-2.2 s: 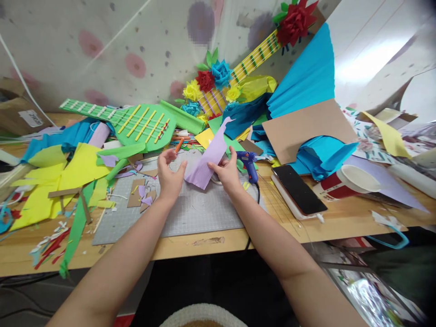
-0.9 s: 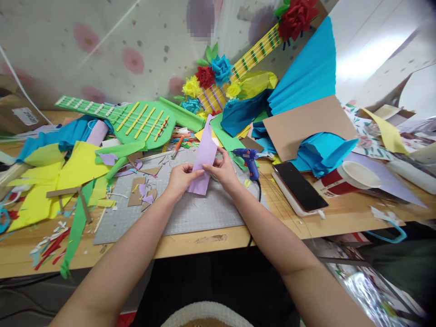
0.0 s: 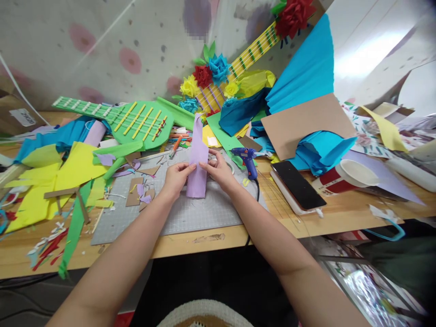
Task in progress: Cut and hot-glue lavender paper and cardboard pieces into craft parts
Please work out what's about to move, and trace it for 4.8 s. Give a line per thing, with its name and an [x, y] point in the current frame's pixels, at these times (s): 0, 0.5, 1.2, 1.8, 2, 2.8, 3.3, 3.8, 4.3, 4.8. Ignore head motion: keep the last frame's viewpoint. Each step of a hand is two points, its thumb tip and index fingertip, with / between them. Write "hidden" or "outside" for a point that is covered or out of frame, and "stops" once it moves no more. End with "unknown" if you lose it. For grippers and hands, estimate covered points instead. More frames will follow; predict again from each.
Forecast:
lavender paper sheet: [198, 158] [195, 154] [193, 127] [168, 136] [160, 148] [135, 149] [149, 151] stops
petal-shaped cardboard piece: hidden hidden hidden [184, 158] [179, 156] [160, 150] [174, 156] stops
white-handled scissors: [214, 174] [214, 174] [214, 174] [214, 174] [213, 165] [210, 167] [207, 170] [206, 165] stops
left hand: [199, 165]/[194, 169] [199, 163]/[192, 166] [198, 161]/[192, 159] [189, 161]/[184, 160] [184, 158]/[178, 159] [163, 151]/[161, 149] [178, 155]/[177, 154] [184, 157]/[183, 157] stops
right hand: [198, 166]/[206, 153] [197, 171]/[204, 154] [207, 166]/[209, 146] [211, 161]/[215, 148] [220, 172]/[220, 163] unknown

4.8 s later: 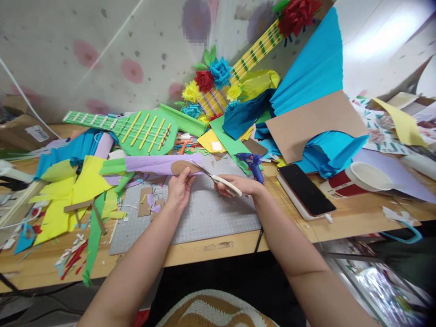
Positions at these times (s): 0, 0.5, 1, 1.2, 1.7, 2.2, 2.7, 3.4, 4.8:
lavender paper sheet: [159, 164] [158, 165] [161, 163] [161, 163] [162, 163] [168, 163] [168, 162] [171, 163] [174, 161]
petal-shaped cardboard piece: [183, 168] [184, 168] [186, 168] [186, 168] [188, 168] [193, 170] [193, 170] [197, 172] [195, 174]
left hand: [190, 167]/[188, 167] [190, 168]/[187, 167] [193, 168]/[191, 167] [193, 168]/[191, 167] [194, 168]/[192, 167] [199, 170]/[197, 169] [199, 171]/[197, 170] [204, 173]/[201, 171] [196, 169]/[195, 170]

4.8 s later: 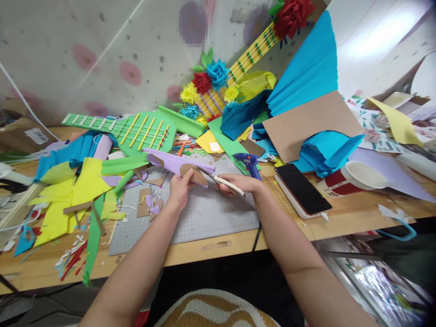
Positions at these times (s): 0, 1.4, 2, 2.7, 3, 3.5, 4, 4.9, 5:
lavender paper sheet: [172, 163] [178, 163] [181, 161] [188, 161] [188, 161] [188, 163] [187, 163] [161, 126] [164, 107]
petal-shaped cardboard piece: [193, 174] [198, 178] [198, 175] [203, 179] [202, 178] [203, 180] [202, 181] hidden hidden
white-handled scissors: [219, 179] [221, 178] [222, 177] [223, 176] [223, 177] [222, 177] [221, 177] [238, 158] [238, 158]
left hand: [194, 169]/[193, 171] [200, 172]/[197, 173] [201, 171]/[198, 170] [206, 173]/[203, 173] [205, 174]/[202, 173] [206, 175]/[203, 175] [206, 176]/[203, 176] [183, 149]/[182, 146] [185, 145]/[186, 137]
right hand: [217, 188]/[221, 189] [220, 188]/[224, 186] [223, 186]/[225, 185] [225, 184]/[226, 187] [223, 186]/[225, 186] [219, 188]/[228, 185] [220, 190]/[228, 184] [254, 163]/[229, 173] [253, 162]/[229, 172]

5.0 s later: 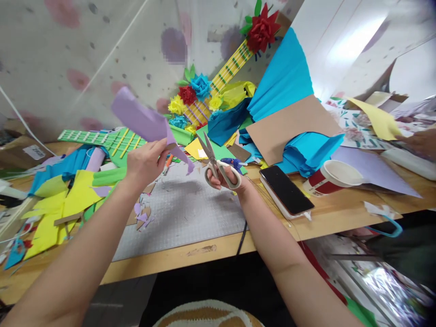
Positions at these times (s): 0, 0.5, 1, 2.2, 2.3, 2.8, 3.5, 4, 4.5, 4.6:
lavender paper sheet: [145, 122] [159, 144] [171, 161] [182, 171] [182, 171] [186, 176] stops
petal-shaped cardboard piece: hidden hidden hidden [178, 186] [177, 187] [173, 191] [173, 192] [171, 192] [169, 194] [168, 194]
white-handled scissors: [215, 163] [197, 183] [197, 183] [200, 182] [200, 183] [203, 185] stops
right hand: [228, 167]/[209, 177] [197, 179]/[195, 196] [196, 178]/[195, 195] [196, 192]/[205, 190] [196, 191]/[206, 191] [200, 193]/[208, 193] [203, 195]/[208, 194] stops

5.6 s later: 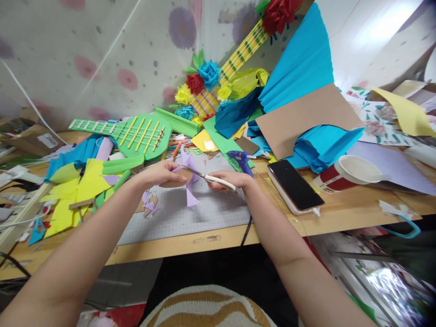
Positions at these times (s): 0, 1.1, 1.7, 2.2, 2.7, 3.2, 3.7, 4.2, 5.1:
lavender paper sheet: [191, 171] [190, 172] [178, 190] stops
petal-shaped cardboard piece: [177, 179] [181, 179] [192, 180] [195, 163] [183, 162] [183, 162] [184, 163] [190, 167] [196, 171]
white-handled scissors: [211, 178] [209, 177] [208, 162] [221, 155] [215, 164] [209, 172] stops
left hand: [187, 180]/[185, 180] [190, 181]/[186, 181] [199, 185]/[191, 184] [202, 163]/[198, 161] [189, 163]/[186, 160] [191, 165]/[188, 161] [193, 166]/[190, 163] [199, 170]/[195, 166] [205, 175]/[202, 171]
right hand: [210, 186]/[214, 187] [206, 187]/[213, 185] [199, 175]/[205, 171] [206, 160]/[215, 159] unknown

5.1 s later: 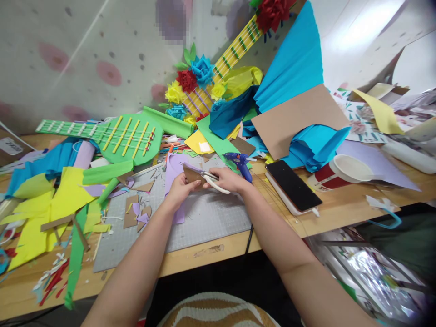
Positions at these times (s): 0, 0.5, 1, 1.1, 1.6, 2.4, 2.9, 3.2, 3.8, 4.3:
petal-shaped cardboard piece: [193, 176] [192, 175] [191, 174] [191, 174] [199, 179] [195, 171] [188, 163] [180, 160] [177, 165] [178, 167]
white-handled scissors: [209, 178] [211, 173] [209, 170] [210, 167] [213, 161] [211, 163] [214, 161] [210, 169] [203, 178] [204, 177]
left hand: [205, 181]/[200, 176] [200, 179]/[195, 173] [192, 176]/[191, 172] [192, 176]/[191, 172] [200, 181]/[194, 176] [186, 176]/[190, 178] [189, 170]/[186, 169] [180, 166]/[176, 163] [187, 173]/[183, 168] [186, 175]/[186, 169]
right hand: [203, 187]/[213, 183] [204, 178]/[214, 178] [205, 176]/[212, 175] [205, 173]/[212, 173] [202, 175]/[209, 167] [202, 174]/[206, 170] [207, 163]/[208, 168] [204, 173]/[212, 174] [197, 188]/[205, 182] [197, 187]/[206, 181]

